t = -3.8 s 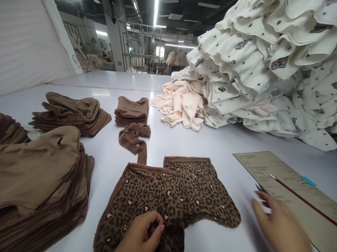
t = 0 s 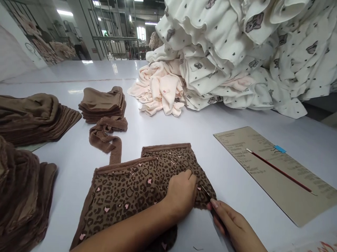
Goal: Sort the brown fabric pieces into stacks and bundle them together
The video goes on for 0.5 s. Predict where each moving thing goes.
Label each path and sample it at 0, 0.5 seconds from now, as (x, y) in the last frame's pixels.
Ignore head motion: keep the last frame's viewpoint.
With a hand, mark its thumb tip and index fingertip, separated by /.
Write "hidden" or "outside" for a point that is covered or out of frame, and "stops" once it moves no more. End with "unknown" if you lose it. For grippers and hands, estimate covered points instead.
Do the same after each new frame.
right hand: (212, 199)/(215, 220) (210, 194)/(210, 213)

